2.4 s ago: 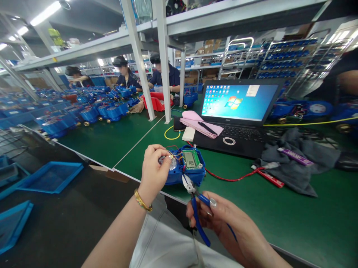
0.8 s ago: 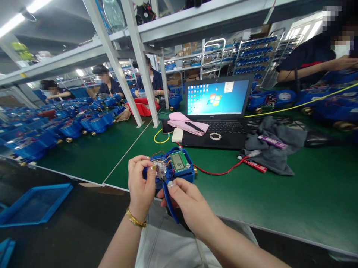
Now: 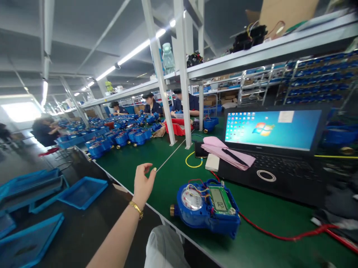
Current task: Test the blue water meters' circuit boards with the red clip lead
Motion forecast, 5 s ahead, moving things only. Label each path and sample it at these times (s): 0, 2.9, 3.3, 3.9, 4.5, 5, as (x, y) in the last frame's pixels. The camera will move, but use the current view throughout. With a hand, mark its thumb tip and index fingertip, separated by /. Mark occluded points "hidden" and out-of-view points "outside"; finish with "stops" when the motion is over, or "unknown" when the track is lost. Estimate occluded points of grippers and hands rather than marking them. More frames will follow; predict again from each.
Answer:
blue-handled cutting pliers: hidden hidden (174, 151) (171, 146) (171, 144) (168, 147)
left hand: (154, 167)/(151, 164) (166, 166)/(160, 155) (168, 171)/(162, 155) (165, 161)/(163, 160) stops

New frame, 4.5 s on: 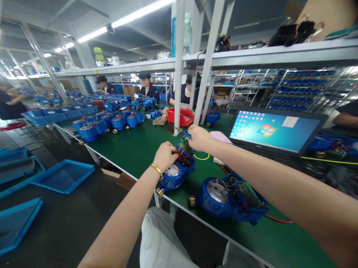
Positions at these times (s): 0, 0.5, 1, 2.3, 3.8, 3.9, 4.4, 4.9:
blue water meter with exposed circuit board: (232, 199) (232, 199) (232, 199) (232, 199) (232, 199) (232, 199) (236, 194) (235, 193)
blue water meter with exposed circuit board: (176, 169) (177, 169) (176, 168) (175, 170) (195, 164) (198, 160) (202, 165) (202, 165)
blue-handled cutting pliers: (187, 135) (186, 138) (188, 141) (194, 158) (357, 200) (345, 231) outside outside
red clip lead: (278, 220) (278, 220) (278, 220) (278, 220) (278, 220) (278, 220) (278, 220) (282, 203)
left hand: (180, 152)/(177, 150) (179, 154)/(176, 152) (173, 156)/(172, 159) (172, 158)/(170, 159) (188, 168)/(187, 163) (201, 174)/(199, 167) (237, 197)/(230, 173) (245, 206)/(237, 170)
right hand: (185, 139)/(187, 137) (185, 142)/(187, 140) (185, 147)/(188, 145) (191, 154)/(188, 160) (338, 206)/(318, 189) (339, 235)/(324, 216) (336, 212)/(320, 204) (340, 225)/(330, 223)

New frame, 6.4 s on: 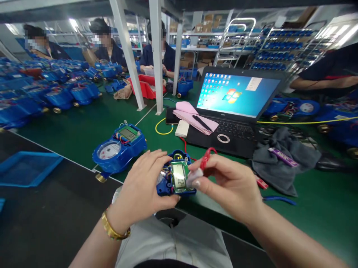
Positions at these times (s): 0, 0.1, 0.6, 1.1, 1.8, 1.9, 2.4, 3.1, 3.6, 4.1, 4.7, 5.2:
red clip lead: (205, 159) (200, 163) (198, 165) (197, 167) (197, 168) (197, 168) (194, 170) (191, 167) (195, 164) (194, 164) (195, 166) (191, 168)
left hand: (173, 193)/(172, 161) (174, 196)/(174, 164) (175, 194)/(173, 164) (174, 193)/(173, 163) (173, 191)/(173, 162) (173, 191)/(173, 162) (171, 190)/(174, 162) (169, 187)/(172, 159) (171, 188)/(172, 159) (171, 188)/(172, 160) (171, 186)/(172, 159) (170, 184)/(172, 158)
right hand: (191, 176)/(196, 171) (183, 185)/(185, 182) (184, 184)/(181, 182) (183, 186)/(180, 185) (183, 186)/(181, 184) (182, 185)/(180, 184) (181, 188)/(178, 187) (180, 182)/(177, 184) (183, 179)/(180, 178) (182, 180)/(179, 179) (181, 181)/(177, 182) (179, 182)/(175, 183)

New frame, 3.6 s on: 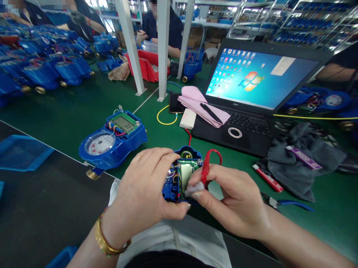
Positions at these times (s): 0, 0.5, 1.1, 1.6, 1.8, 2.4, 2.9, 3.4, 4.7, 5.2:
right hand: (195, 188)/(192, 188) (194, 189)/(191, 189) (193, 191)/(188, 192) (190, 191)/(185, 193) (190, 186)/(188, 188) (192, 184)/(192, 183) (190, 184)/(192, 185) (191, 185)/(189, 185) (190, 190)/(185, 192) (190, 182)/(190, 183)

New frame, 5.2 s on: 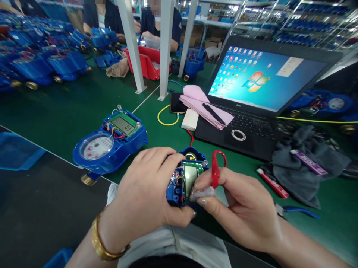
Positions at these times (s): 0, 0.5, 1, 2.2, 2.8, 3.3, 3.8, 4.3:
red clip lead: (215, 168) (211, 170) (210, 171) (208, 171) stops
right hand: (198, 193)/(198, 195) (198, 194)/(196, 195) (199, 196)/(195, 197) (195, 195)/(193, 199) (196, 193)/(194, 200) stops

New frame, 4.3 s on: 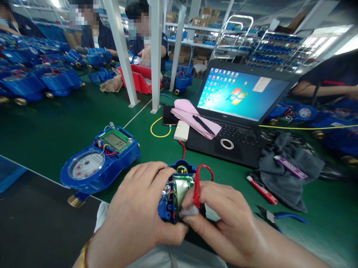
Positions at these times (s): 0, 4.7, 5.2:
red clip lead: (197, 186) (250, 177) (250, 177)

